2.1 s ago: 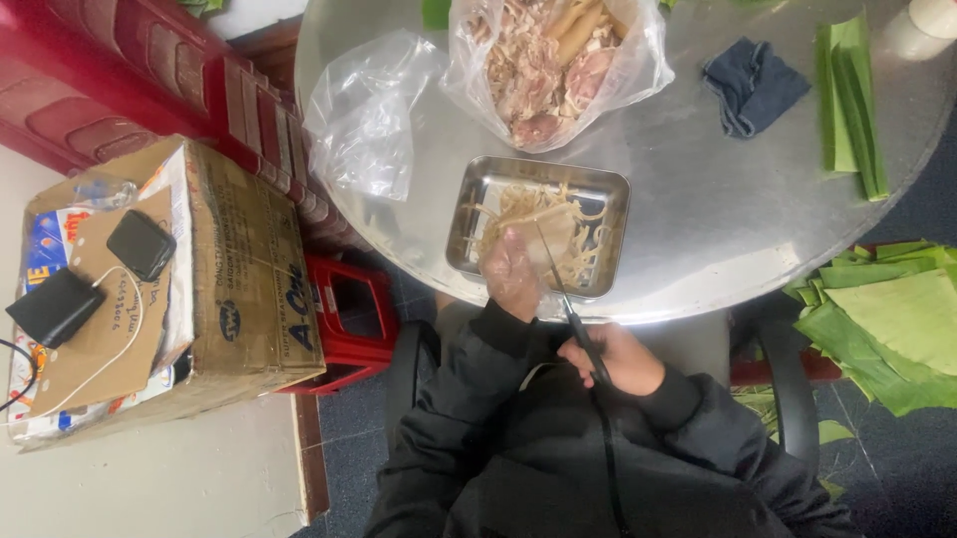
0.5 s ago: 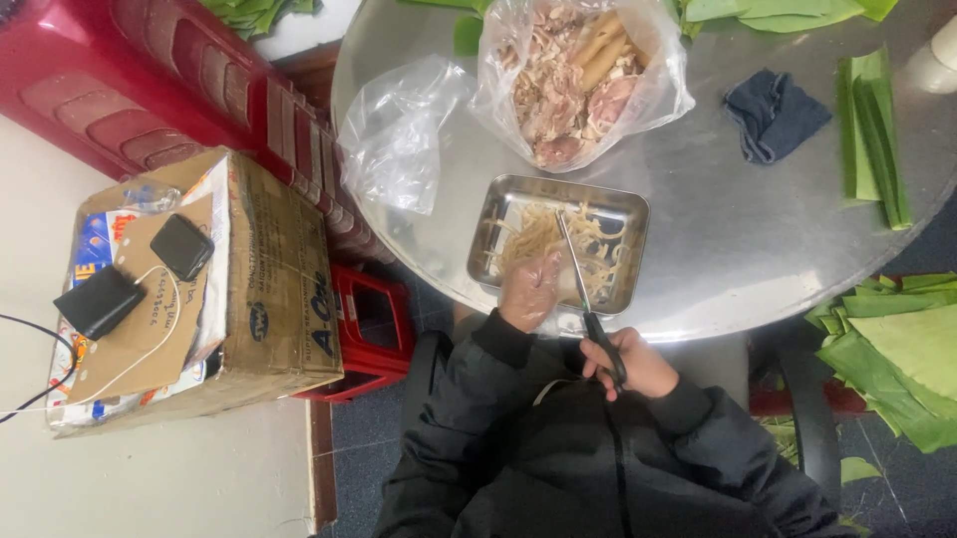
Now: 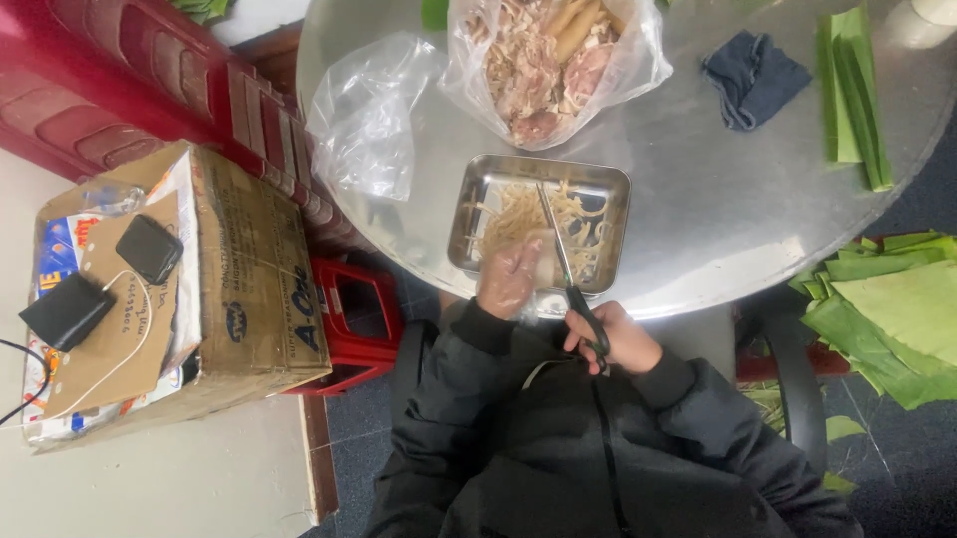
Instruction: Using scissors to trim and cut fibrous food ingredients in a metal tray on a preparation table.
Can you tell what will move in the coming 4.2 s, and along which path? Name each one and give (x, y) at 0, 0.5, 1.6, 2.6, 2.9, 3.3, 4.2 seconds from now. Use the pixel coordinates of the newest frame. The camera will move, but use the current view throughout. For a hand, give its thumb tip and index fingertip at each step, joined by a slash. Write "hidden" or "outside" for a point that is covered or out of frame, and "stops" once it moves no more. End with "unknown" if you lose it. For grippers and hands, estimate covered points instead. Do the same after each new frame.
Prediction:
left hand: (537, 243)/(537, 268) (524, 231)/(525, 244) (524, 238)/(524, 249) (534, 238)/(534, 251) (526, 239)/(530, 250) (523, 240)/(524, 238) (513, 245)/(516, 252)
right hand: (562, 312)/(565, 347) (561, 339)/(581, 351) (563, 343)/(588, 349) (563, 336)/(594, 354) (563, 339)/(597, 362) (565, 340)/(588, 360) (559, 342)/(578, 347)

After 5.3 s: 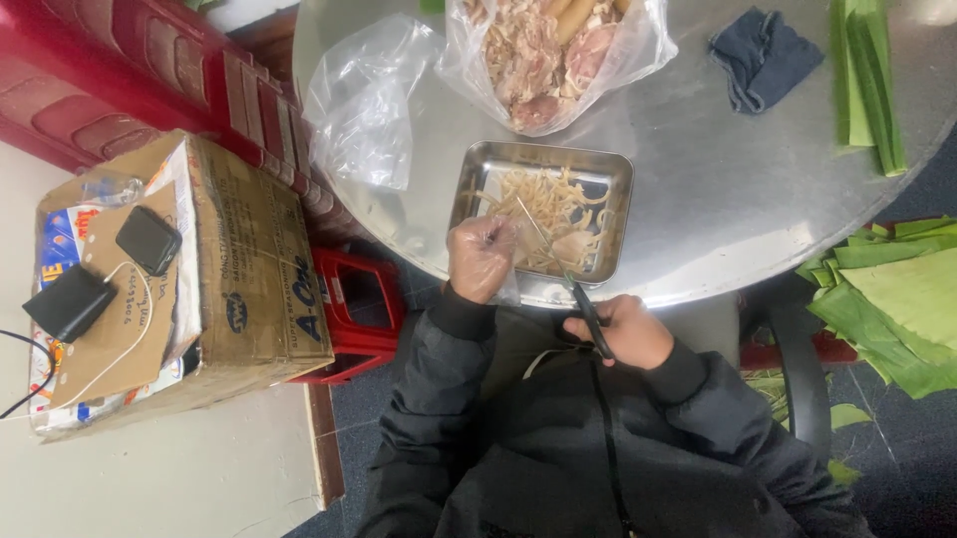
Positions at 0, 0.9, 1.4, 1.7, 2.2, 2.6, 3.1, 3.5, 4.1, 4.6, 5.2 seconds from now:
right hand: (563, 328)/(593, 350) (557, 333)/(578, 343) (558, 331)/(589, 349) (559, 329)/(585, 351) (559, 334)/(579, 343) (558, 335)/(574, 342) (559, 329)/(579, 341) (558, 328)/(588, 350) (557, 332)/(579, 344) (560, 331)/(577, 341) (560, 330)/(583, 348)

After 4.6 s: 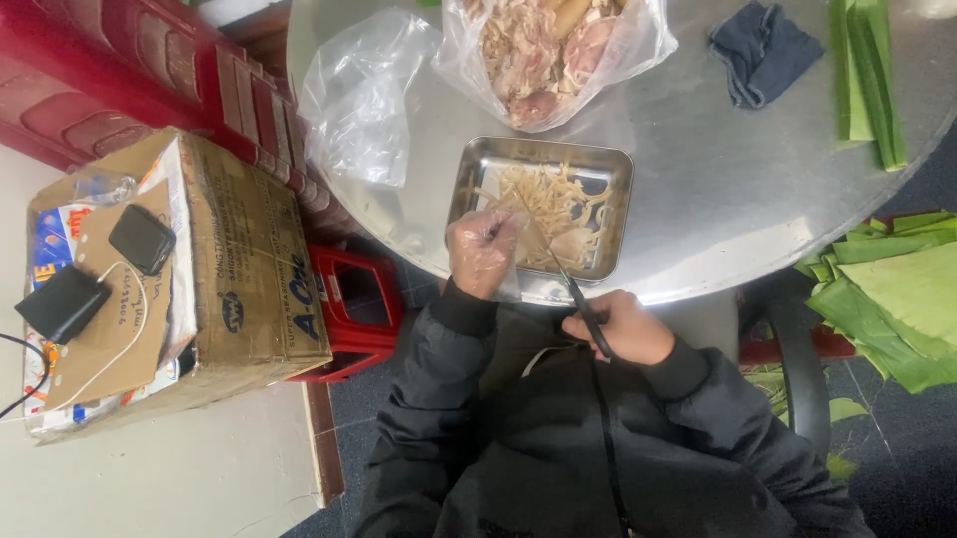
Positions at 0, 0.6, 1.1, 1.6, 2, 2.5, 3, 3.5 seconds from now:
black-handled scissors: (568, 279) (570, 279) (570, 280) (570, 280) (570, 278) (569, 278) (571, 274) (586, 245)
pale sheet of pork skin: (514, 223) (514, 220) (515, 219) (514, 221) (512, 220) (511, 220) (513, 224) (547, 250)
left hand: (516, 222)/(516, 233) (512, 221)/(513, 228) (512, 219)/(512, 224) (507, 217)/(509, 222) (515, 217)/(516, 223) (509, 215)/(510, 221) (502, 231)/(505, 211) (535, 257)/(533, 241)
right hand: (560, 328)/(576, 338) (559, 328)/(582, 345) (558, 326)/(581, 344) (561, 329)/(579, 339) (560, 326)/(584, 342) (559, 325)/(581, 343) (559, 316)/(580, 331) (552, 270)/(561, 293)

